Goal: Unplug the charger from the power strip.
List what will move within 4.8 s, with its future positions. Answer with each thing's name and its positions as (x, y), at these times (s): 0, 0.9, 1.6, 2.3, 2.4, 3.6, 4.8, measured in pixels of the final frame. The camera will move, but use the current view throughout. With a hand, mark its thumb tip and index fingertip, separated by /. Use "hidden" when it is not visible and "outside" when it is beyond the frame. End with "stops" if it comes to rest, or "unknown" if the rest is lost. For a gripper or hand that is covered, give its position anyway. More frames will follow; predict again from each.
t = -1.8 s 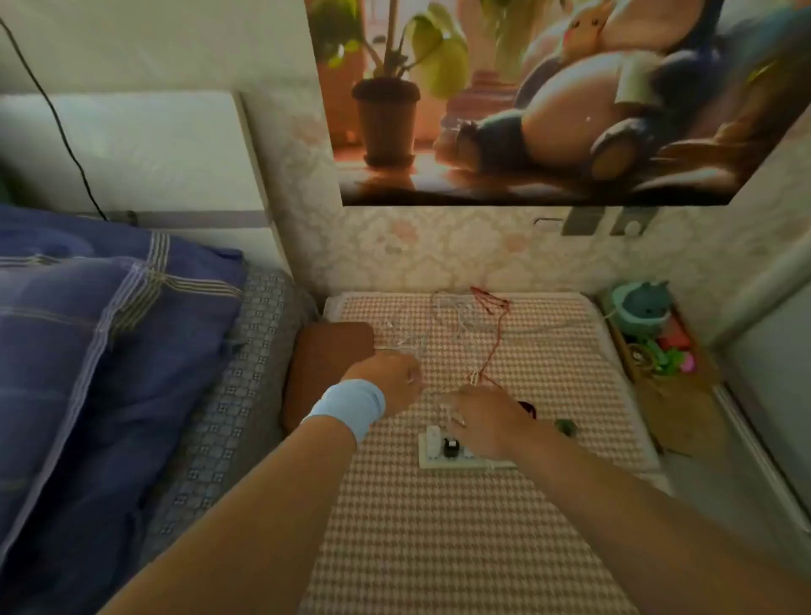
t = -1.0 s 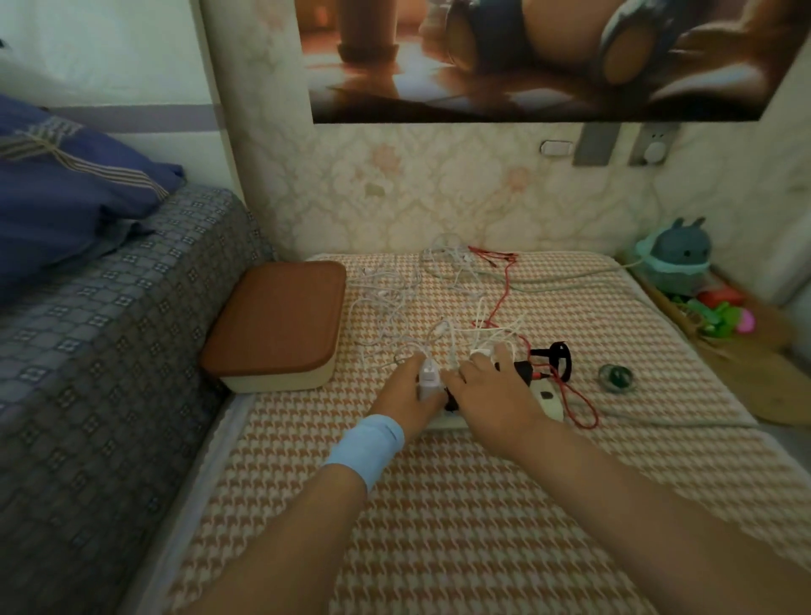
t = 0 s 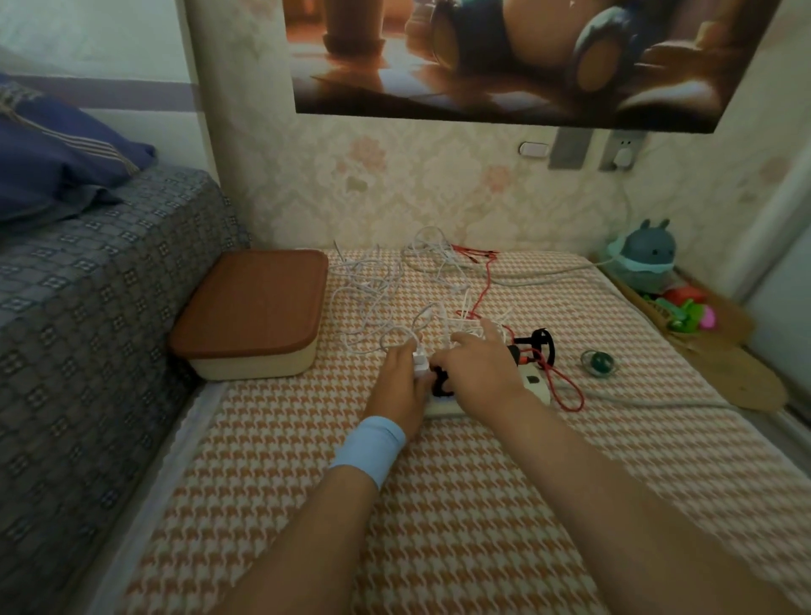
white 90W charger: (421, 365) (412, 354) (353, 442) (227, 525) (223, 501) stops
small black charger: (438, 382) (438, 382) (438, 382) (438, 382) (438, 382) (444, 373) (315, 480)
left hand: (425, 370)/(412, 343) (412, 342)/(401, 328) (385, 454)/(364, 426) (264, 467)/(262, 420) (286, 431)/(285, 394) (442, 354)/(442, 366) (259, 489)/(305, 439)
right hand: (449, 375)/(435, 365) (453, 372)/(436, 362) (376, 384)/(384, 357) (278, 499)/(251, 473) (304, 465)/(276, 443) (469, 373)/(460, 331) (320, 443)/(318, 436)

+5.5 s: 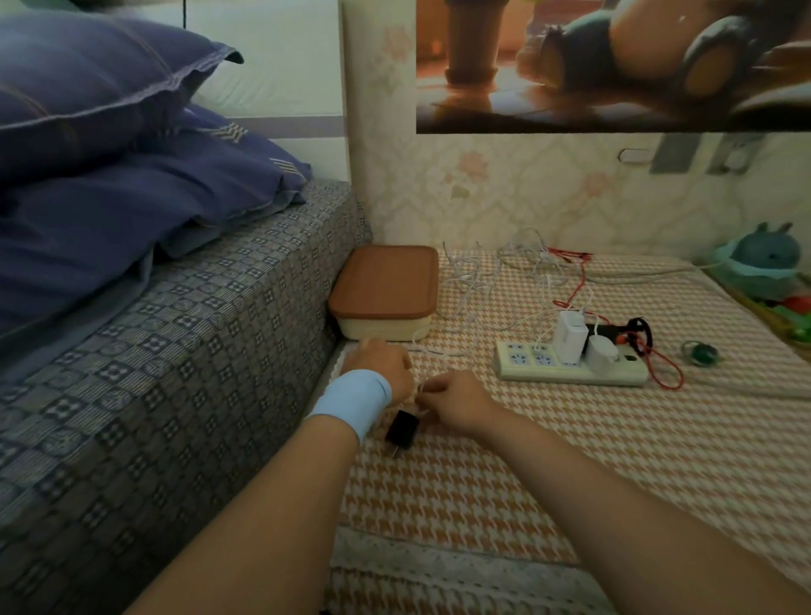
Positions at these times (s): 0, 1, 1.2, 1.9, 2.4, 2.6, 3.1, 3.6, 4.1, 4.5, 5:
small rounded white charger: hidden (600, 346) (599, 344) (598, 345) (600, 343) (602, 345) (599, 347) (604, 335) (632, 345) (604, 392) (521, 453)
left hand: (401, 366)/(406, 362) (579, 337)/(571, 307) (581, 330)/(570, 310) (582, 333)/(568, 312) (581, 336)/(569, 313) (581, 336)/(570, 315) (580, 337)/(573, 307) (583, 336)/(577, 309) (561, 326)/(563, 295) (592, 332)/(600, 343) (494, 422)/(503, 404)
right hand: (423, 398)/(428, 412) (585, 354)/(597, 335) (582, 344)/(605, 345) (587, 343)/(605, 349) (587, 340)/(604, 347) (588, 348)/(610, 343) (585, 356)/(605, 325) (593, 332)/(595, 330) (619, 341)/(614, 341) (582, 393)/(573, 392) (544, 382)/(533, 326)

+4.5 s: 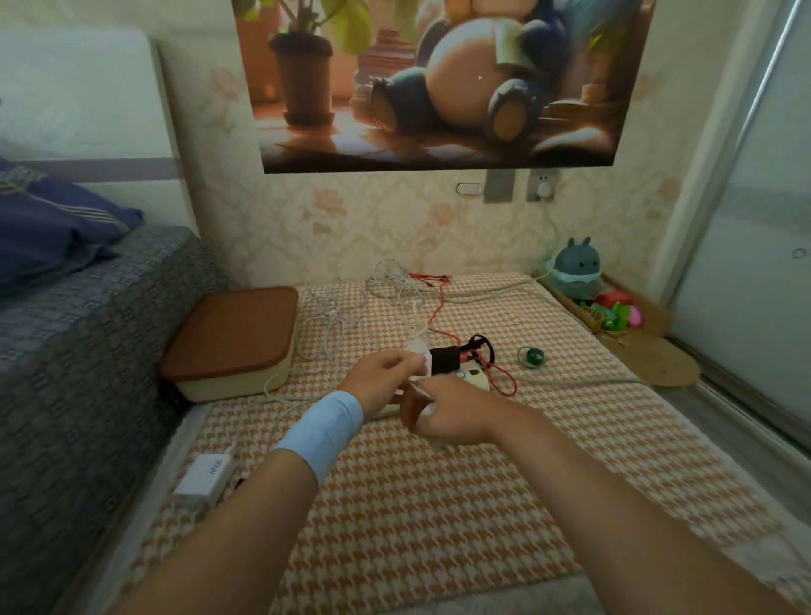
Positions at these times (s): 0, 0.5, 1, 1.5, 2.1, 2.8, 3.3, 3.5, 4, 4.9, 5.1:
small black charger: (245, 499) (245, 499) (252, 498) (230, 471) stops
small rounded white charger: (428, 418) (358, 500) (335, 522) (264, 483) stops
white 120W charger: (418, 355) (418, 355) (418, 355) (418, 355) (419, 358) (419, 355) (419, 359) (416, 353) (417, 350) (406, 357) (383, 425)
left hand: (417, 361)/(426, 369) (331, 471)/(346, 448) (243, 524)/(268, 484) (267, 393)/(285, 398) (425, 355)/(397, 328) (431, 359)/(415, 345) (416, 380)/(407, 357) (426, 402)/(407, 380) (426, 398)/(408, 381) (353, 378)/(366, 374) (325, 422)/(346, 422)
right hand: (412, 423)/(403, 424) (379, 417)/(369, 362) (305, 539)/(324, 501) (336, 391)/(323, 409) (442, 379)/(431, 345) (438, 376)/(431, 344) (407, 356)/(419, 338) (401, 363)/(424, 357) (408, 353)/(425, 360) (392, 365)/(394, 347) (363, 398)/(379, 396)

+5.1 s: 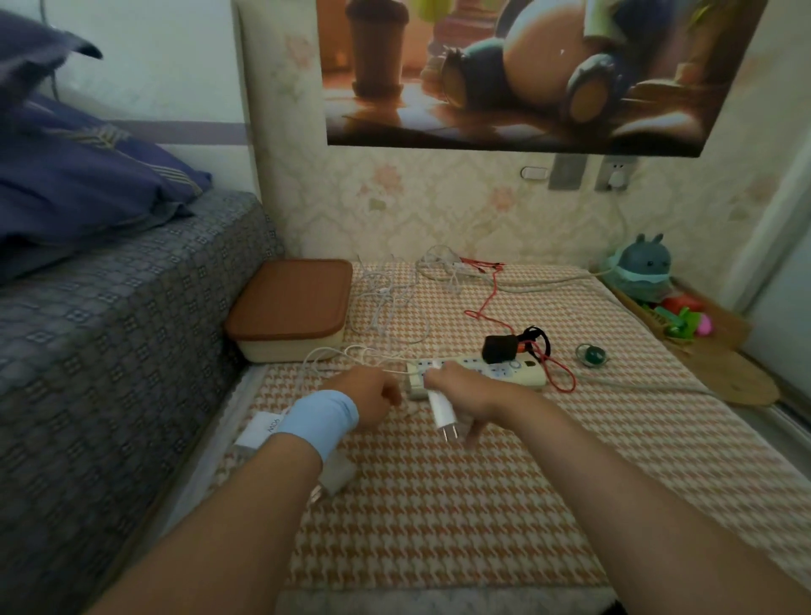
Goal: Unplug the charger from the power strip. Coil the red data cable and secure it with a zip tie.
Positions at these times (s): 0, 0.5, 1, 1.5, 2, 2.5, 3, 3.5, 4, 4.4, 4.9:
white 120W charger: (441, 406) (371, 476) (362, 461) stops
large black power adapter: (499, 349) (499, 349) (495, 348) (491, 347) (488, 342) (486, 318) (472, 395) (456, 484) (476, 472) (476, 472) (421, 477)
red multi-head data cable: (482, 311) (482, 311) (482, 311) (482, 311) (482, 311) (482, 311) (504, 337) (513, 352) (491, 348) (485, 357) (452, 329)
left hand: (382, 396)/(401, 399) (341, 419)/(345, 409) (432, 366)/(440, 353) (481, 366)/(471, 371) (489, 375)/(474, 361) (483, 371)/(474, 337) (456, 404)/(462, 388) (470, 468)/(460, 450) (485, 363)/(474, 368) (476, 349)/(489, 365) (408, 288)/(399, 313)
right hand: (422, 376)/(434, 377) (328, 462)/(369, 459) (468, 356)/(461, 350) (477, 347)/(477, 341) (479, 343)/(491, 352) (474, 332)/(475, 318) (494, 422)/(479, 390) (493, 430)/(473, 422) (492, 423)/(471, 432) (505, 366)/(505, 326) (479, 374)/(496, 391)

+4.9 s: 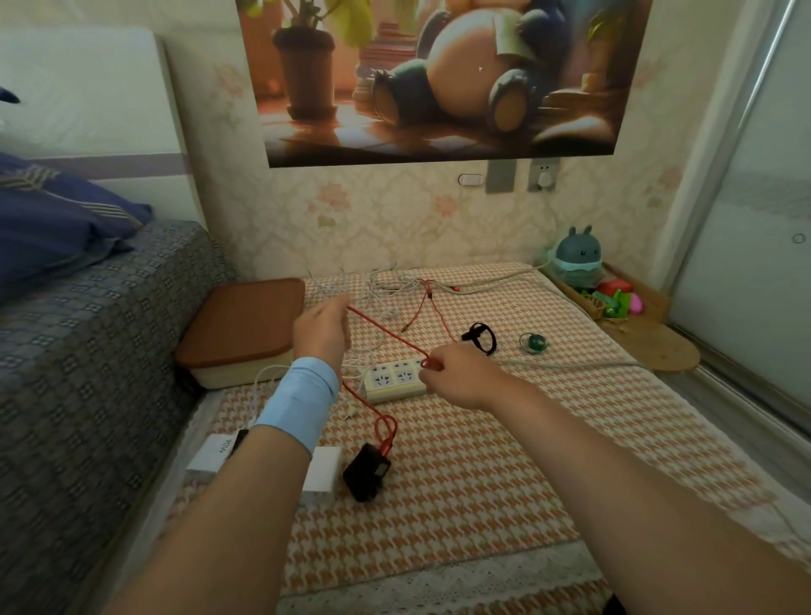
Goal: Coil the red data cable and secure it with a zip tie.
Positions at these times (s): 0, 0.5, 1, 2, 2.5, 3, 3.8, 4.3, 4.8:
red multi-head data cable: (388, 332) (409, 339) (369, 336) (441, 379) (405, 372) (405, 372) (405, 372) (405, 372) (411, 383)
round green roll of tie tape: (533, 342) (533, 342) (533, 342) (533, 342) (533, 342) (526, 346) (516, 349) (500, 353) (516, 395)
short green tie strip: hidden hidden hidden hidden hidden hidden (478, 343) (490, 347) (503, 345)
left hand: (346, 299)/(336, 323) (389, 338)/(412, 339) (285, 287)/(288, 298) (410, 347)/(408, 349) (500, 345)/(503, 334) (505, 345)/(504, 321) (470, 334)/(477, 348) (480, 335)/(485, 338) (408, 393)/(424, 390)
right hand: (422, 371)/(439, 385) (408, 352)/(417, 369) (417, 372)/(426, 403) (460, 391)/(454, 394) (534, 342)/(530, 313) (526, 349)/(524, 346) (518, 344)/(509, 345) (491, 351)/(496, 361) (513, 373)/(507, 355)

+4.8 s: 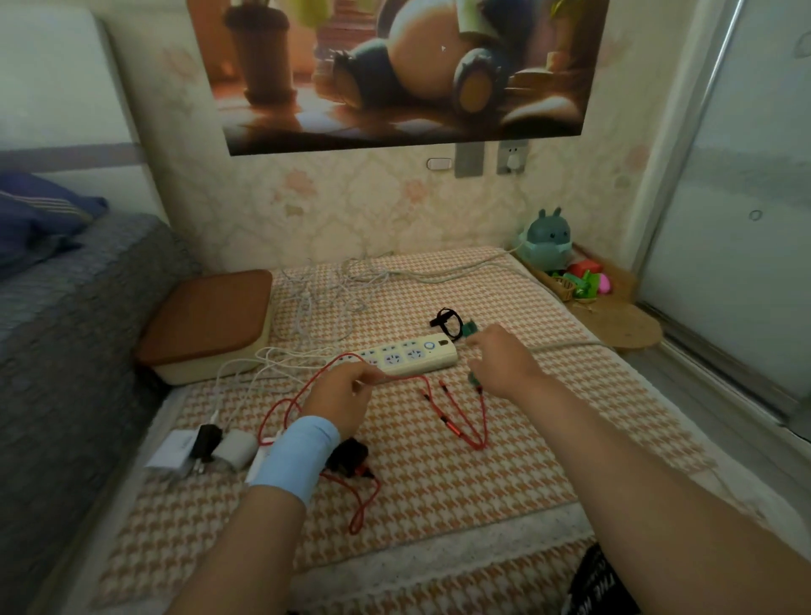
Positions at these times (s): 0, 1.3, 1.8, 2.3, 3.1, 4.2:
large black power adapter: (347, 457) (154, 325) (203, 467) (291, 524) (205, 558) (205, 558)
red multi-head data cable: (374, 372) (328, 362) (341, 339) (344, 328) (365, 341) (345, 331)
round green roll of tie tape: (475, 379) hidden hidden hidden hidden (464, 392)
left hand: (367, 382)/(383, 378) (174, 315)/(163, 307) (244, 407)/(247, 379) (280, 312)/(290, 337) (354, 328)/(347, 352) (305, 305)/(269, 352)
right hand: (472, 358)/(468, 340) (320, 377)/(326, 427) (332, 340)/(318, 374) (369, 342)/(395, 383) (353, 338)/(368, 368) (363, 342)/(389, 375)

